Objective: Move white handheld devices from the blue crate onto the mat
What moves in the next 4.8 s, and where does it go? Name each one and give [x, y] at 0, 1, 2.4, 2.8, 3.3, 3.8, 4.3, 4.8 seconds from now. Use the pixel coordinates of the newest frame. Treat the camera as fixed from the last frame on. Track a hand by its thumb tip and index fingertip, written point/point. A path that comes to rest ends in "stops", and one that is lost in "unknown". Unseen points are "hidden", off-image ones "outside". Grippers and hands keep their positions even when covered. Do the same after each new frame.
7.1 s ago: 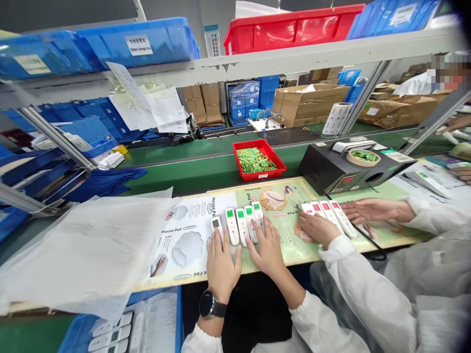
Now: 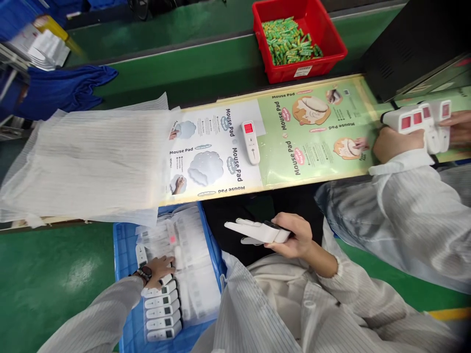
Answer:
bunch of white handheld thermometers: [258, 232] hidden [381, 98] [411, 89] outside outside outside hidden
pair of white handheld thermometers: [158, 276] hidden [230, 141] [228, 137] [227, 145] [227, 145] [227, 145] [233, 138]
right hand: [267, 244]/[272, 223] [305, 136]/[305, 117] [301, 138]/[308, 125] [304, 137]/[306, 121] [298, 142]/[293, 121] [296, 138]/[297, 123] [309, 156]/[310, 138] [251, 159]/[247, 139]

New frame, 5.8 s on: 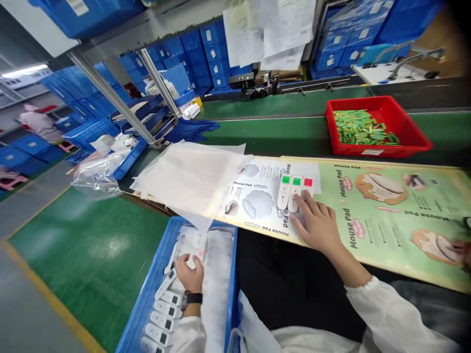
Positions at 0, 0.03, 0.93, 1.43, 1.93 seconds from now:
white handheld thermometer: [307, 193] [307, 192] [307, 193] [310, 192] [333, 200]
white handheld thermometer: [174, 259] [175, 259] [177, 266] [279, 185] [298, 193]
left hand: [193, 258]/[190, 257] [189, 262]/[184, 260] [180, 268]/[186, 276] [277, 183]/[269, 191] [301, 186]/[286, 199]
right hand: [294, 215]/[298, 196] [294, 215]/[298, 196] [299, 216]/[298, 197] [298, 219]/[298, 196] [314, 225]/[319, 202]

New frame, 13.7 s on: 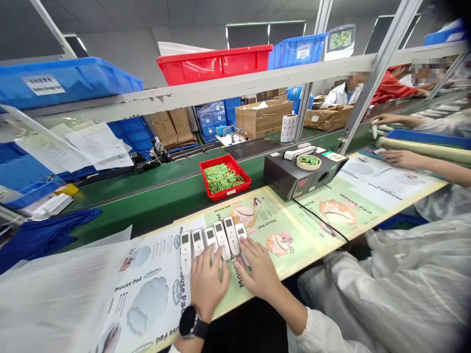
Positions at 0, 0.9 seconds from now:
bunch of white handheld thermometers: [232, 239] [230, 230]
left hand: [220, 264]/[220, 248] [226, 253]/[223, 236]
right hand: [239, 267]/[238, 245] [235, 255]/[230, 236]

